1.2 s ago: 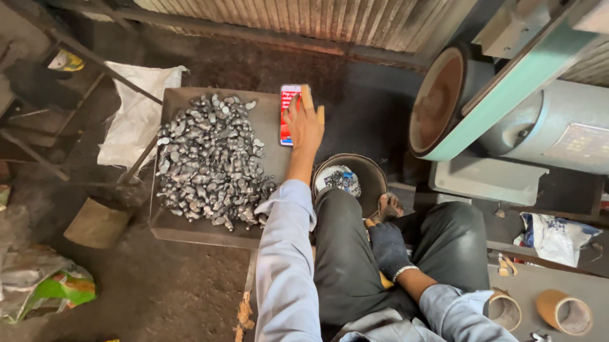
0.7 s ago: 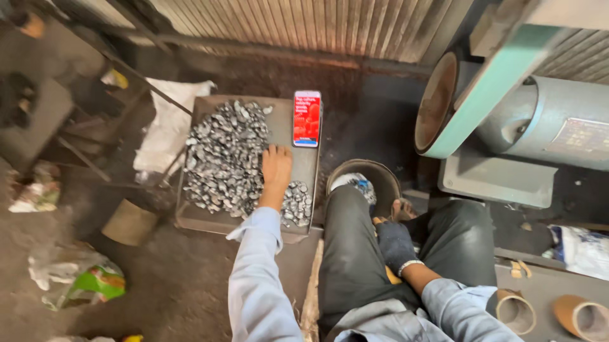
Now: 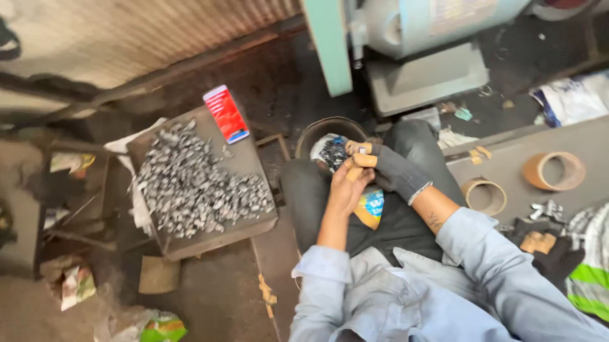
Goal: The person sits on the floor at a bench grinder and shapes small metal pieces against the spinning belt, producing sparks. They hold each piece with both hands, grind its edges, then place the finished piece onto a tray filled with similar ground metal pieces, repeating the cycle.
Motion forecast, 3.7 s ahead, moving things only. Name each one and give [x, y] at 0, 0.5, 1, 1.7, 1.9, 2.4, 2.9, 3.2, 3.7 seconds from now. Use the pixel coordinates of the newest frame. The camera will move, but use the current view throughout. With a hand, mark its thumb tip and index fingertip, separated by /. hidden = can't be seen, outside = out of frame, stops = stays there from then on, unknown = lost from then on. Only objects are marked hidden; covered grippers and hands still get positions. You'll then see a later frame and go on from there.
small metal piece: [360, 152] [345, 113] [342, 131] [342, 128] [340, 107] [348, 112] [333, 105] hidden hidden
left hand: [356, 160]/[360, 154] [336, 118]/[340, 114] [344, 143]/[339, 133] [346, 134]/[342, 129] [355, 129]/[352, 123] [350, 121]/[345, 117] [329, 104]/[326, 99] [304, 117]/[285, 108] [247, 106]/[212, 98]
right hand: [353, 154]/[346, 151] [330, 117]/[332, 121] [351, 134]/[352, 127] [341, 135]/[338, 129] [344, 115]/[341, 118] [340, 113]/[345, 111] [331, 118]/[322, 110] [328, 136]/[328, 121] [328, 175]/[329, 162]

